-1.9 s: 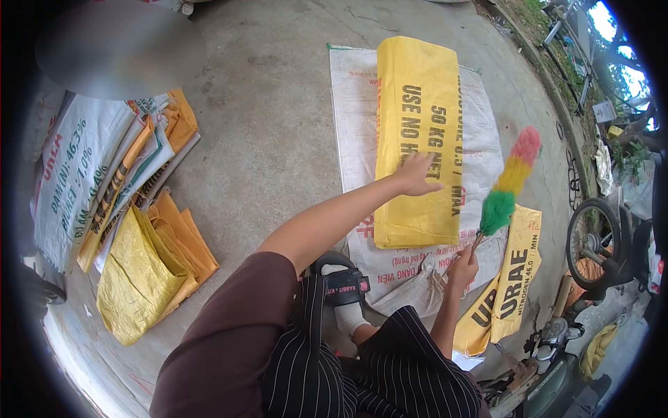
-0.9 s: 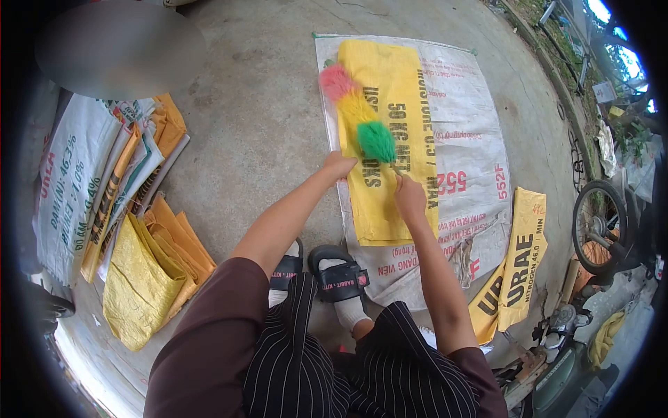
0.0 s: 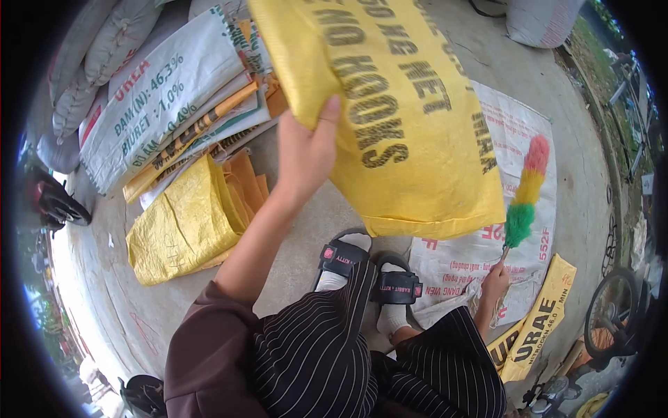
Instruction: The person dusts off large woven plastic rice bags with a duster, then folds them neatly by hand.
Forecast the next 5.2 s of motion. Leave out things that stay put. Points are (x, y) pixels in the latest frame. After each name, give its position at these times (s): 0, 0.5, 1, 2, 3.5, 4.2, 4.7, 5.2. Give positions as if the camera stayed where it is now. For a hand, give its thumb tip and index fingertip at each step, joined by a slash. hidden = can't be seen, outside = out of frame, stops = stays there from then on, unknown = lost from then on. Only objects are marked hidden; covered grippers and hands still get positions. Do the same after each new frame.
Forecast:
pink, yellow and green duster: (527, 193) (453, 150) (551, 243) (584, 311) (394, 195) (529, 218) (571, 216) (505, 180)
folded yellow '50 KG NET' woven bag: (391, 110) (141, 235) (192, 225) stops
yellow-orange 'URAE' woven bag: (498, 352) (498, 352) (498, 352) (549, 330) (422, 187) (419, 182) (476, 154) (409, 155)
left hand: (334, 99)/(341, 100) (168, 254)/(170, 257) (222, 251)/(217, 258) (296, 238)/(292, 215) (326, 182)/(324, 187) (336, 150)/(335, 149) (403, 203)/(434, 207) (348, 159)/(343, 124)
right hand: (500, 262)/(490, 272) (466, 237)/(464, 245) (503, 291)/(504, 290) (542, 336)/(538, 337) (433, 262)/(435, 263) (504, 271)/(494, 277) (529, 268)/(518, 272) (496, 253)/(488, 262)

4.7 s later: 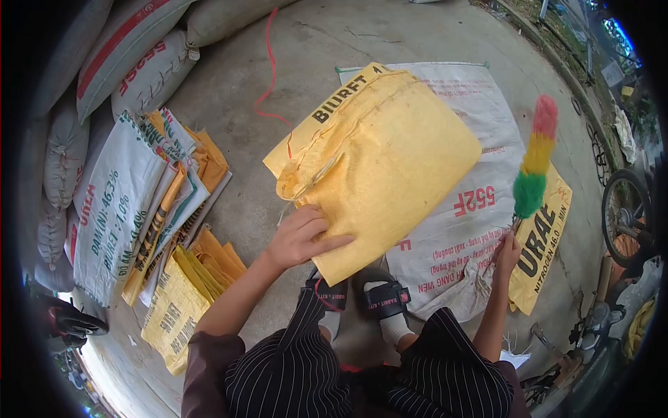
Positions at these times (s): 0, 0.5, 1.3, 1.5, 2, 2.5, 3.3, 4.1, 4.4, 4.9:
pink, yellow and green duster: (538, 159) (449, 156) (472, 124) (459, 131) (348, 187) hidden (513, 181) (464, 203) (476, 175) (464, 139)
yellow-orange 'URAE' woven bag: (376, 167) (342, 176) (370, 204) (358, 212) (366, 194) (600, 84) (420, 153) (388, 172) (371, 177) (372, 181)
left hand: (327, 244)/(353, 240) (288, 203)/(270, 173) (378, 316)/(387, 311) (383, 313)/(390, 307) (396, 301)/(392, 293) unknown
right hand: (511, 232)/(502, 240) (467, 234)/(464, 245) (468, 209)/(461, 214) (463, 200)/(454, 208) (407, 238)/(420, 228) unknown

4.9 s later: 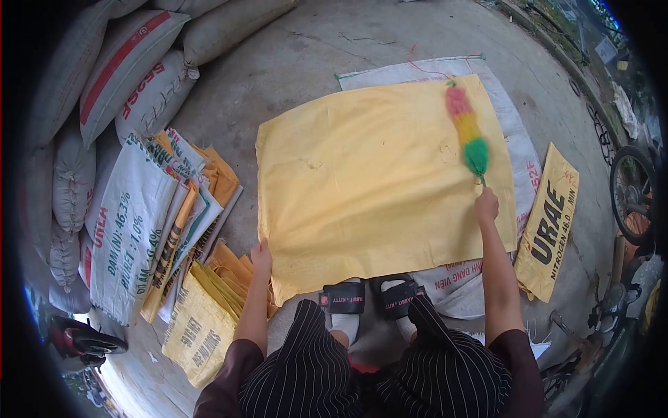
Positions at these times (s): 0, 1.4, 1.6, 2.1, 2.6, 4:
pink, yellow and green duster: (468, 133) (401, 220) (428, 220) (486, 219) (529, 218) (609, 172)
yellow-orange 'URAE' woven bag: (381, 183) (441, 149) (472, 176) (373, 168) (384, 184) (417, 204)
left hand: (262, 239)/(267, 248) (418, 181)/(439, 159) (427, 297)/(473, 288) (230, 232)/(232, 214) (248, 230)/(250, 222) (264, 254)/(262, 250)
right hand: (484, 190)/(484, 193) (454, 263)/(462, 274) (479, 201)/(482, 203) (524, 207)/(523, 212) (538, 247)/(536, 254) (582, 202)/(582, 212)

